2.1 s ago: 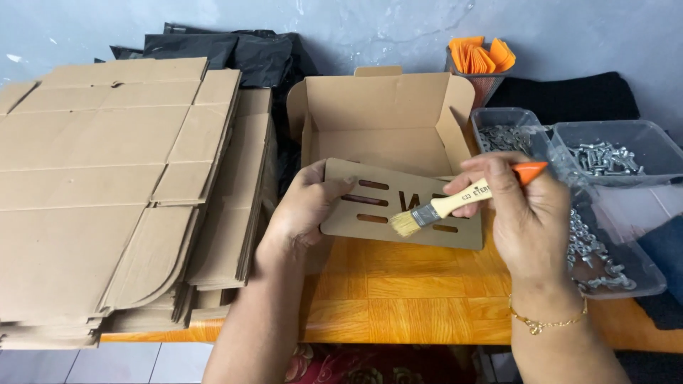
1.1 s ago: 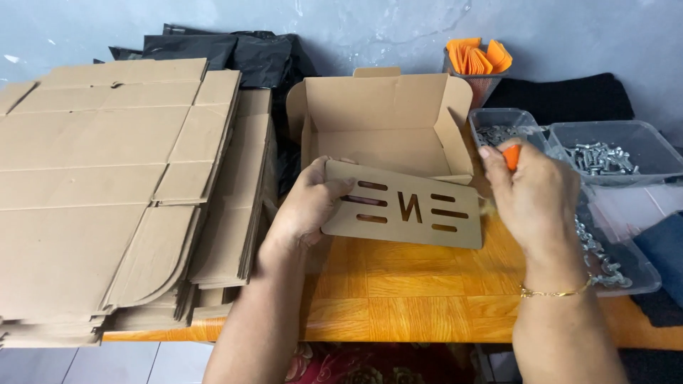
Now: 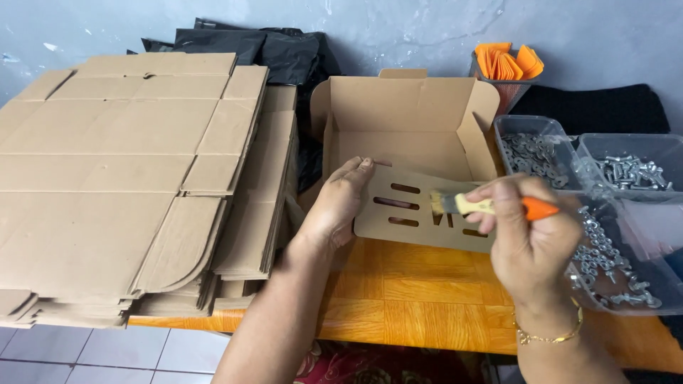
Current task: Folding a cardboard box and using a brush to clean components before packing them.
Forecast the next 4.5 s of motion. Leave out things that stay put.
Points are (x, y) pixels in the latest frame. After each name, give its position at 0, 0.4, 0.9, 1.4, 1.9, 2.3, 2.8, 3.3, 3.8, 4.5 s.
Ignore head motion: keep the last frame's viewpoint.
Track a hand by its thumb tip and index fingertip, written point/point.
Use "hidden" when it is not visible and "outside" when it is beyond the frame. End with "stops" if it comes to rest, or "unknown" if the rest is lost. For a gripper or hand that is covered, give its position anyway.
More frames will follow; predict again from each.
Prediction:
paintbrush with orange-tipped handle: (489, 206) (475, 205) (438, 229) (460, 208) (435, 231) (499, 218) (512, 209) (519, 203) (523, 194) (524, 183)
left hand: (371, 160)/(367, 158) (371, 157)/(391, 166) (348, 137)/(391, 166) (356, 140)/(388, 165) (361, 143)/(386, 168) (372, 163)/(386, 166) (373, 168)/(386, 168) (375, 172)/(382, 167) stops
right hand: (500, 185)/(477, 196) (487, 198)/(462, 202) (466, 230)/(438, 234) (476, 201)/(450, 205) (453, 235)/(425, 237) (519, 192)/(491, 210) (530, 173)/(505, 199) (526, 165)/(518, 183) (525, 161)/(528, 175) (500, 174)/(520, 204)

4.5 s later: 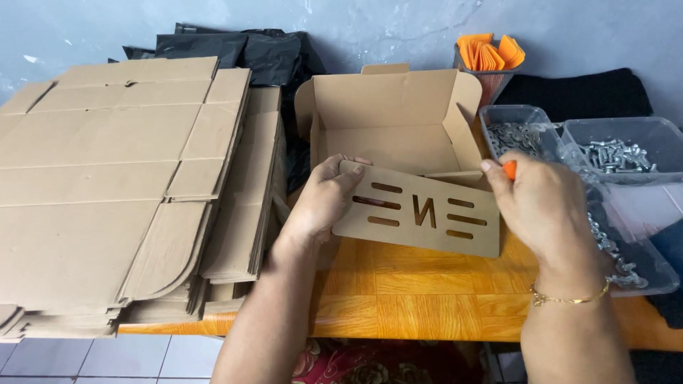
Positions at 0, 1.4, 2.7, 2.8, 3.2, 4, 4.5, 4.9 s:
slotted N plate, black with brown backing: (418, 209) (418, 216) (424, 170) (423, 173) (427, 177) (424, 175) (421, 182) (419, 172)
paintbrush with orange-tipped handle: (509, 171) (473, 207) (589, 218) (599, 219) (507, 225) (471, 189) (468, 187) (544, 173)
left hand: (360, 166)/(368, 167) (382, 188)/(397, 175) (346, 159)/(360, 130) (347, 162)/(362, 133) (351, 162)/(367, 133) (350, 160)/(365, 129) (354, 164)/(371, 136) (345, 158)/(359, 130)
right hand: (485, 163)/(506, 191) (436, 215)/(448, 191) unknown

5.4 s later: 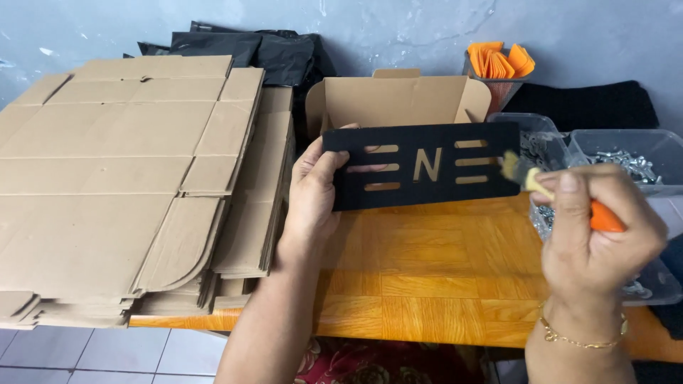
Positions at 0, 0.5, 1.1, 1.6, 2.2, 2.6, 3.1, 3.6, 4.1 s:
slotted N plate, black with brown backing: (424, 165) (428, 182) (420, 157) (414, 146) (424, 170) (427, 138) (404, 151) (411, 196) (412, 213)
paintbrush with orange-tipped handle: (550, 189) (579, 177) (651, 181) (642, 254) (628, 260) stops
open cardboard mailer box: (397, 114) (397, 114) (397, 114) (397, 114) (397, 114) (397, 114) (394, 166) (398, 162) (401, 172)
left hand: (347, 155)/(356, 127) (358, 165)/(374, 142) (338, 155)/(344, 129) (332, 153)/(337, 141) (342, 159)/(340, 139) (370, 168)/(350, 137) (415, 220)/(406, 215) (386, 211)/(384, 209) (391, 230)/(382, 221)
right hand: (570, 169)/(548, 180) (639, 153)/(585, 172) outside/(677, 156) (640, 261)/(646, 256) (458, 200)/(451, 166) (492, 163)/(471, 141) (443, 165)/(433, 154) (442, 210)/(429, 196) (438, 226)/(433, 213)

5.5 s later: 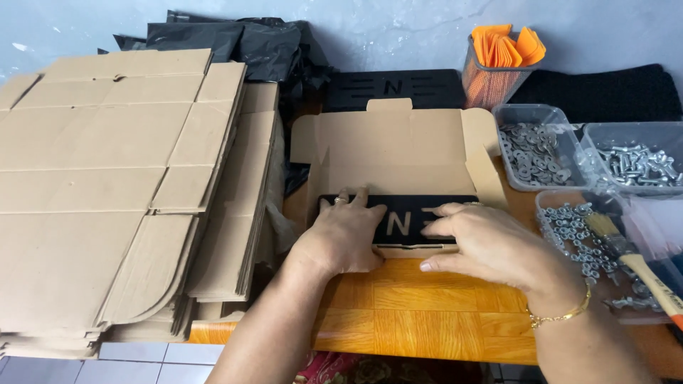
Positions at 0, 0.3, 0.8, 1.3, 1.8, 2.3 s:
left hand: (376, 259)/(384, 212) (395, 270)/(385, 213) (394, 265)/(381, 209) (390, 268)/(369, 216) (382, 265)/(377, 214) (387, 267)/(380, 209)
right hand: (422, 267)/(428, 237) (437, 202)/(435, 199) (429, 223)/(434, 204) (435, 225)/(437, 206) (430, 217)/(434, 210) (436, 220)/(436, 212)

